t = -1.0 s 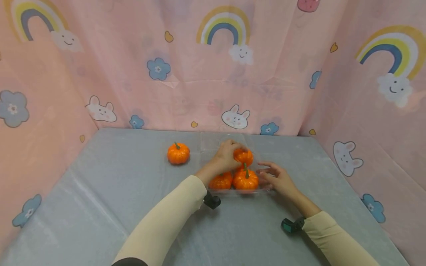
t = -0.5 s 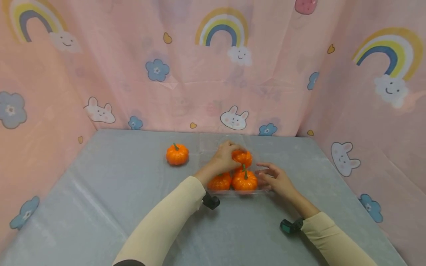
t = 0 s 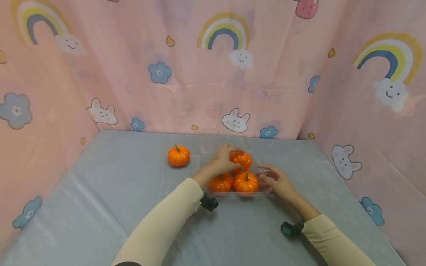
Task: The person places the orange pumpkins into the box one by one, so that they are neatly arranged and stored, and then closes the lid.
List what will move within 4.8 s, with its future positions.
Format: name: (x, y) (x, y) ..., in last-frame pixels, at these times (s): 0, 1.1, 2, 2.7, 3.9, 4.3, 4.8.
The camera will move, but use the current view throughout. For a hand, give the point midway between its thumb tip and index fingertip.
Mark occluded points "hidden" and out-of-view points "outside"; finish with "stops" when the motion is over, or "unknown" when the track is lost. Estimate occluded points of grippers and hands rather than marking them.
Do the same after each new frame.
left hand: (248, 159) (234, 153) (204, 147) (187, 146) (184, 149) (183, 148) (187, 145)

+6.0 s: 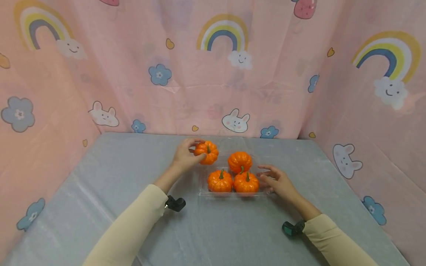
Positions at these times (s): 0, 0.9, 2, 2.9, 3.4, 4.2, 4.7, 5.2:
small orange pumpkin: (206, 153) (215, 157) (216, 158) (217, 162) stops
left hand: (211, 148) (220, 153) (222, 157) (222, 160) (220, 158) (204, 146) (206, 149) (206, 149)

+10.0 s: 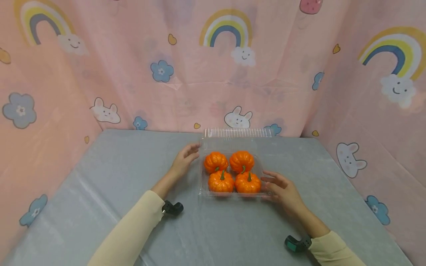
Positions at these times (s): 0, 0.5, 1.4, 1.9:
left hand: (205, 149) (205, 154) (206, 169) (207, 176)
right hand: (270, 177) (272, 178) (279, 177) (275, 181)

